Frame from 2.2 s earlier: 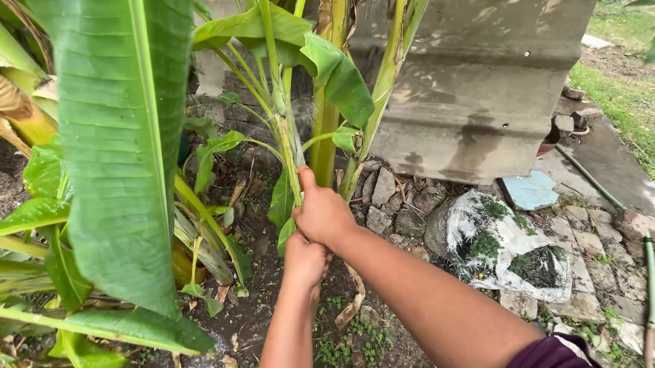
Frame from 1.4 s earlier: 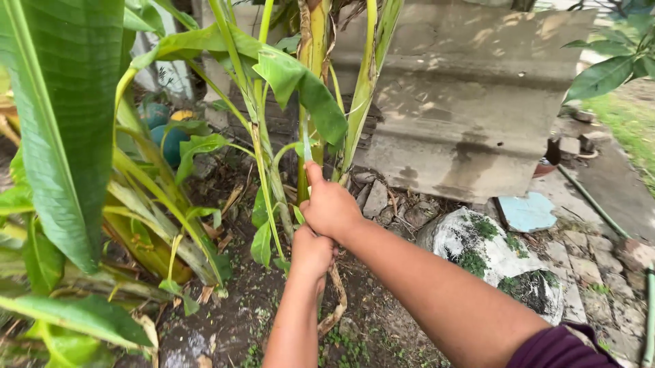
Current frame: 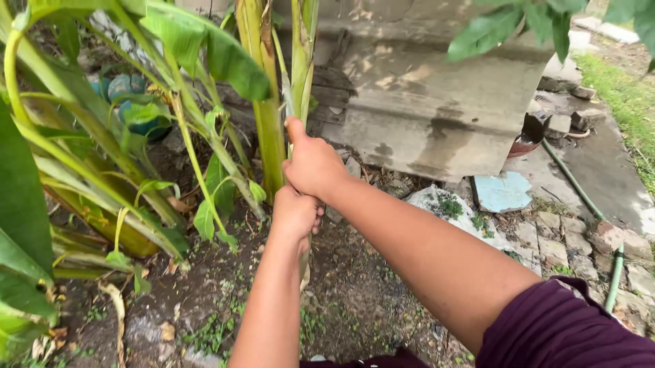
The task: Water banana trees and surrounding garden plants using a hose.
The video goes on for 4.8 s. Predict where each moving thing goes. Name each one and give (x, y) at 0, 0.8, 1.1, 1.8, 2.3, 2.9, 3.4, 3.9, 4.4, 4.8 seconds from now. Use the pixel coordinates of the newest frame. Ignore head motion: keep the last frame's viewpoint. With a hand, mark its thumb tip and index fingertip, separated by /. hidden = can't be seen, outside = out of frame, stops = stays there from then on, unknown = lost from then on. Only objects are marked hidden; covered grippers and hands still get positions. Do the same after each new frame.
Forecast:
garden hose with orange tip: (305, 264) (319, 249) (338, 260) (360, 266) (350, 253) (334, 256) (328, 256) (324, 195) (374, 154) (443, 137)
small leafy tree branch: (537, 15) (537, 15) (537, 15) (537, 15) (537, 15) (537, 15) (537, 15) (537, 15) (537, 15) (571, 10)
left hand: (318, 199)/(320, 198) (321, 198)/(324, 198) (332, 213)/(334, 211) (355, 216)/(355, 214) (348, 206)/(350, 205) (340, 210)/(341, 212) (333, 209)/(335, 208) (336, 129)/(338, 132) (416, 61)/(418, 66) (520, 43)/(509, 21)
right hand: (290, 163)/(292, 125) (291, 172)/(286, 138) (298, 190)/(287, 157) (319, 195)/(306, 163) (316, 184)/(308, 150) (310, 186)/(304, 162) (307, 184)/(301, 159) (302, 87)/(297, 51) (375, 5)/outside outside

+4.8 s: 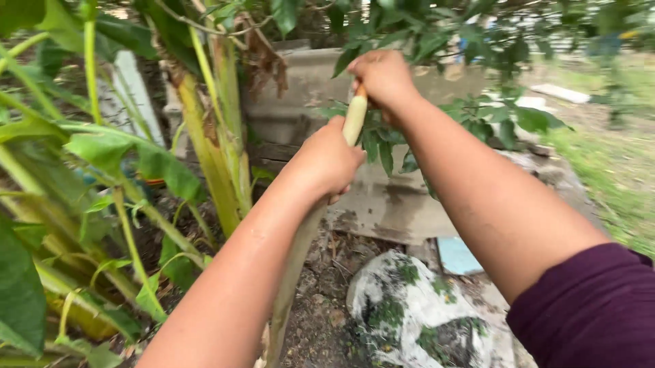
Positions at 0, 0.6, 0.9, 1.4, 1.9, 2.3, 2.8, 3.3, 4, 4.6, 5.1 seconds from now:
garden hose with orange tip: (305, 235) (327, 245) (292, 255) (289, 276) (301, 276) (267, 267) (126, 270) outside outside outside outside
small leafy tree branch: (389, 128) (412, 173) (377, 175) (343, 178) (352, 169) (358, 180) (158, 234) stops
long leafy tree branch: (276, 15) (276, 15) (276, 15) (276, 15) (276, 15) (276, 15) (276, 15) outside outside (125, 200) (62, 223)
left hand: (358, 154)/(355, 133) (384, 188)/(386, 164) (349, 206)/(349, 188) (341, 217)/(340, 192) (353, 218)/(351, 194) (313, 198)/(308, 180) (187, 169)/(181, 150) outside outside (109, 305)/(111, 295) (144, 315)/(131, 299)
right hand: (353, 68)/(349, 71) (384, 160)/(393, 144) (373, 171)/(371, 157) (328, 168)/(329, 152) (342, 168)/(337, 151) (328, 160)/(323, 148) (194, 83)/(183, 78) (23, 36)/(6, 20) outside (132, 178)/(106, 184) (82, 224)/(74, 220)

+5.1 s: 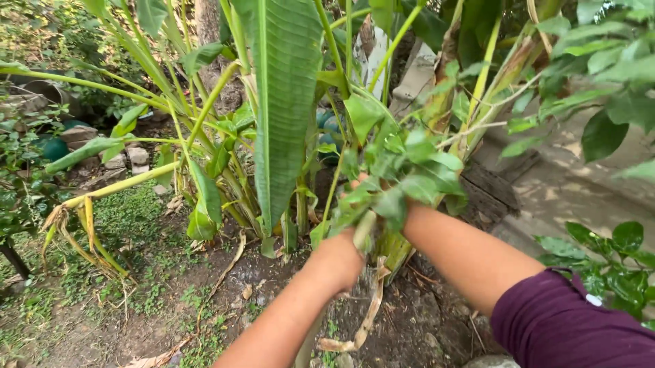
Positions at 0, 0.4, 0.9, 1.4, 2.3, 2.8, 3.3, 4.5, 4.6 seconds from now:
garden hose with orange tip: (312, 329) (342, 239) (350, 229) (359, 242) (301, 302) (313, 307) (326, 298) (337, 302) (337, 304)
long leafy tree branch: (401, 174) (411, 188) (426, 181) (431, 202) (434, 192) (468, 176) (466, 200) (469, 192) (463, 185)
left hand: (358, 254)/(352, 236) (342, 258)/(337, 229) (348, 255)/(344, 235) (356, 268)/(356, 240) (353, 273)/(360, 260) (369, 281)/(379, 265) (381, 277)/(391, 263) (386, 264)/(391, 242) (392, 265)/(397, 243)
right hand: (359, 164)/(351, 157) (357, 210)/(349, 178) (365, 205)/(362, 196) (373, 216)/(371, 198) (402, 224)/(413, 207) (446, 218)/(453, 202) (445, 230)/(442, 229) (451, 203)/(455, 205) (446, 186)/(456, 191)

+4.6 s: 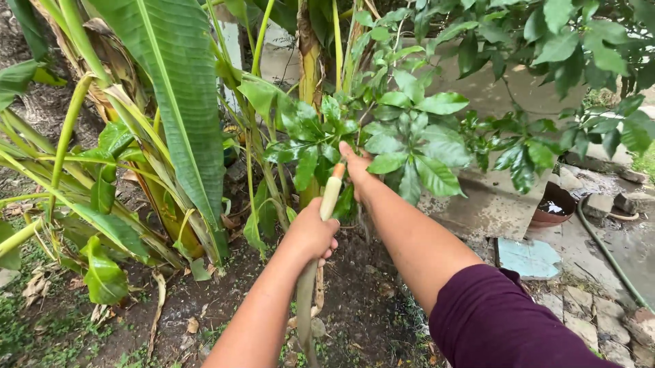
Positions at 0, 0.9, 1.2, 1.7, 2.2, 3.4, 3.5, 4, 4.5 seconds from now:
garden hose with orange tip: (306, 280) (308, 254) (277, 235) (259, 214) (253, 232) (246, 262) (255, 256) (254, 255) (277, 244)
long leafy tree branch: (363, 133) (345, 103) (327, 89) (290, 89) (293, 117) (283, 20) stops
left hand: (335, 223)/(330, 205) (325, 191)/(317, 172) (303, 169)/(296, 162) (293, 146)/(289, 141) (287, 168)/(284, 162) (268, 204)/(266, 197) (263, 201)/(261, 195) (251, 205)/(222, 201) (271, 199)/(222, 172)
right hand: (342, 146)/(349, 148) (322, 131)/(319, 129) (313, 107)/(310, 106) (317, 88)/(317, 99) (328, 124)/(320, 131) (275, 139)/(275, 148) (256, 143)/(259, 158) (227, 177)/(235, 155) (251, 171)/(255, 149)

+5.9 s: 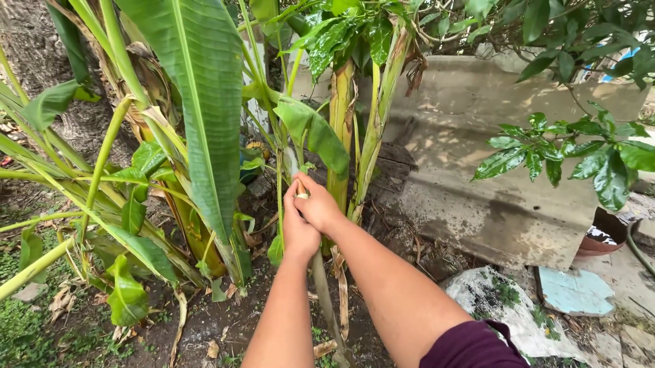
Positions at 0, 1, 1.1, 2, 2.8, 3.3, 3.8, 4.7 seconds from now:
garden hose with orange tip: (318, 271) (325, 266) (335, 268) (335, 286) (319, 266) (322, 299) (330, 305) (291, 264)
left hand: (320, 209)/(296, 181) (324, 241)/(306, 196) (315, 238)/(298, 197) (329, 215)/(318, 211) (310, 171)/(300, 179) (315, 216)/(292, 203) (323, 229)/(299, 211) (263, 228)/(287, 240)
right hand: (295, 200)/(295, 176) (306, 211)/(306, 192) (307, 211)/(303, 191) (298, 214)/(302, 205) (290, 163)/(289, 175) (285, 216)/(284, 189) (291, 226)/(293, 203) (259, 184)/(263, 161)

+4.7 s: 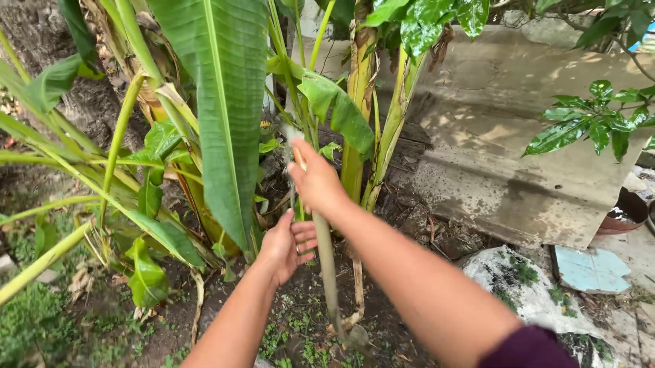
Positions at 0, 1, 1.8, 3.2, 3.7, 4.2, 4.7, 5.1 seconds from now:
garden hose with orange tip: (324, 245) (320, 237) (341, 233) (322, 237) (302, 257) (293, 261) (281, 268) (285, 273)
left hand: (290, 209)/(314, 221) (297, 187)/(323, 213) (332, 192)/(350, 211) (308, 211)/(329, 216) (286, 229)/(306, 231) (278, 229)/(297, 230) (265, 232)/(287, 235) (275, 235)/(294, 240)
right hand: (289, 164)/(292, 139) (280, 144)/(282, 127) (319, 145)/(322, 132) (288, 159)/(289, 143) (257, 178)/(256, 159) (246, 180)/(245, 159) (238, 187)/(239, 156) (252, 188)/(255, 158)

